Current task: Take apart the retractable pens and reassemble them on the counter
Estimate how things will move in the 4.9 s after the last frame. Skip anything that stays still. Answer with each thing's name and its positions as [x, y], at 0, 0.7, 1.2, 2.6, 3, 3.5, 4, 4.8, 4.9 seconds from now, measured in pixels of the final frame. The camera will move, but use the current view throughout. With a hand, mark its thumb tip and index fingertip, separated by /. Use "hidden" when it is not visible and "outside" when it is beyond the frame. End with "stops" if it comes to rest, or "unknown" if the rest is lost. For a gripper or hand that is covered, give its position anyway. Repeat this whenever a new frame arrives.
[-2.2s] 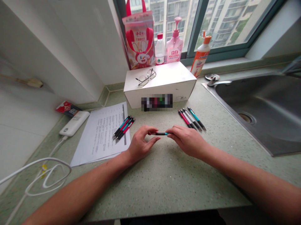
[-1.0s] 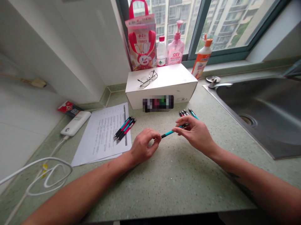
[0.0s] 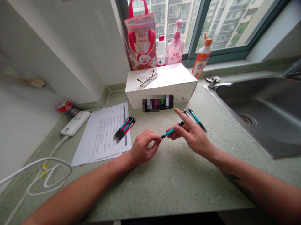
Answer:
teal retractable pen: [171, 131] [174, 129] [182, 120] [187, 122] stops
red pen barrel: [129, 128] [129, 128] [129, 128] hidden [133, 121] [140, 127] [165, 136] [166, 135] [169, 134]
black pen grip section: [120, 138] [120, 138] [120, 138] hidden hidden hidden hidden [156, 134] [156, 134]
left hand: [158, 141]/[161, 143] [162, 144]/[165, 142] [161, 142]/[165, 138] [131, 125]/[132, 126] [129, 125]/[129, 126] [136, 129]/[134, 129] [160, 139]/[161, 137] [158, 136]/[158, 134] [157, 135]/[158, 134]
right hand: [175, 127]/[174, 110] [170, 130]/[166, 122] [183, 124]/[183, 116] [187, 123]/[190, 123] [187, 120]/[189, 120] [176, 127]/[178, 129] [167, 137]/[165, 136] [168, 134]/[169, 138] [168, 136]/[167, 135]

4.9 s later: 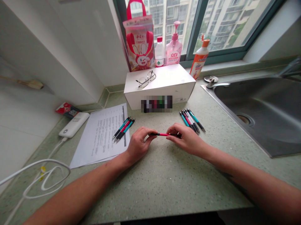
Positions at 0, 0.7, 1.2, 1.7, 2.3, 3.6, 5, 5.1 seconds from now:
red pen barrel: [167, 134] [165, 137] [169, 137] [164, 137] [176, 121] [167, 131] [167, 135] [167, 135]
black pen grip section: [155, 134] [158, 137] [159, 137] [158, 136] [148, 126] [152, 131] [150, 127] [152, 129]
thin white ink refill: hidden hidden hidden hidden [159, 122] [162, 127] [165, 132] [164, 133]
left hand: [156, 136]/[156, 134] [157, 136]/[153, 142] [158, 136]/[154, 142] [157, 135]/[154, 141] [146, 126]/[147, 128] [152, 132]/[151, 133] [154, 133]/[155, 131] [156, 134]/[156, 134]
right hand: [166, 137]/[166, 135] [165, 138]/[166, 141] [166, 139]/[164, 135] [166, 137]/[165, 138] [177, 122]/[174, 122] [170, 132]/[167, 131] [173, 129]/[172, 132] [172, 130]/[171, 132]

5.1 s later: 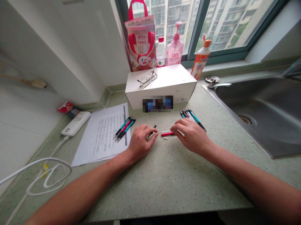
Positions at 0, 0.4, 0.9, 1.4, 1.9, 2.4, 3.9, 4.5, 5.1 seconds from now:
black pen grip section: [153, 129] [150, 128] [157, 136] [159, 133] [163, 137] [163, 135] [166, 143] [166, 152] [166, 139]
thin white ink refill: [165, 132] [165, 129] [166, 145] [163, 145] stops
left hand: [157, 134]/[157, 133] [154, 132]/[154, 133] [161, 143]/[160, 142] [155, 138]/[162, 137] [159, 139]/[161, 137] [158, 136]/[158, 136] [156, 135]/[157, 135] [157, 137]/[158, 138] [161, 141]/[162, 141]
right hand: [173, 130]/[172, 132] [178, 127]/[177, 130] [177, 141]/[177, 145] [172, 141]/[174, 140] [168, 138]/[171, 142] [168, 136]/[171, 140] [168, 141]/[168, 141] [169, 154]/[168, 151] [167, 140]/[167, 139]

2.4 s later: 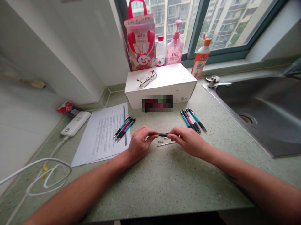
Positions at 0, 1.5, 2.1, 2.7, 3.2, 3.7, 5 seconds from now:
black pen grip section: [163, 135] [166, 143] [166, 152] [166, 139] [165, 138] [166, 138] [163, 138]
left hand: [158, 136]/[158, 136] [156, 135]/[157, 135] [157, 137]/[158, 137] [161, 141]/[162, 141] [160, 140]/[162, 139] stops
right hand: [168, 136]/[171, 140] [168, 140]/[168, 141] [169, 154]/[168, 151] [167, 139]/[167, 139] [166, 141]/[164, 139] [165, 143]/[164, 136] [167, 139]/[167, 139]

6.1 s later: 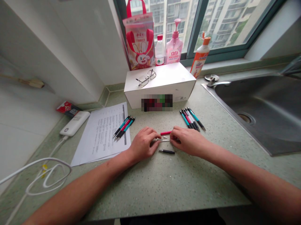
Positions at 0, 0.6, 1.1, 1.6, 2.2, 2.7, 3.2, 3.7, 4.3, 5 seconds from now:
red pen barrel: [166, 133] [166, 133] [166, 134] [168, 136] [165, 136] [170, 127] [177, 119] [173, 124] [174, 128] [173, 125]
black pen grip section: [168, 152] [168, 152] [168, 152] [168, 152] [168, 152] [168, 152] [168, 152] [168, 152] [168, 152] [164, 143]
thin white ink refill: [165, 141] [165, 140] [166, 141] [166, 141] [166, 141] [168, 141] [169, 134] [162, 127] [163, 128] [164, 122]
left hand: [160, 141]/[161, 140] [160, 140]/[159, 141] [162, 140]/[166, 136] [159, 137]/[159, 137] [161, 137]/[159, 137] [163, 141]/[160, 138] [156, 135]/[156, 135] [151, 130]/[152, 130] [154, 132]/[153, 127] [162, 143]/[163, 141]
right hand: [173, 139]/[173, 141] [172, 139]/[173, 141] [170, 133]/[167, 133] [170, 134]/[170, 136] [167, 136]/[167, 137] [171, 132]/[168, 128] [177, 121]/[174, 121] [174, 125]/[171, 125] [176, 130]/[164, 124] [177, 126]/[167, 121]

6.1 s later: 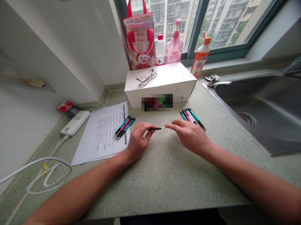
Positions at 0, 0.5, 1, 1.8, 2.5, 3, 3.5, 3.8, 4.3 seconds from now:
red pen barrel: [170, 128] [166, 133] [167, 134] [169, 139] [167, 137] [167, 139] [166, 142] [168, 139] [169, 131]
black pen grip section: [156, 128] [158, 133] [159, 134] [164, 139] [161, 137] [162, 139] [163, 141] [159, 141] [152, 132]
left hand: [154, 130]/[155, 129] [158, 136]/[159, 133] [159, 137]/[159, 135] [161, 140]/[162, 141] [160, 138]/[160, 137] [159, 140]/[162, 143] [160, 143]/[163, 144] [162, 143]/[164, 140] [156, 134]/[156, 133]
right hand: [178, 129]/[166, 127] [171, 135]/[162, 132] [169, 136]/[162, 133] [168, 141]/[165, 139] [166, 138]/[166, 139] [166, 139]/[165, 143] [165, 140]/[165, 143] [164, 142]/[165, 139] [169, 133]/[168, 127]

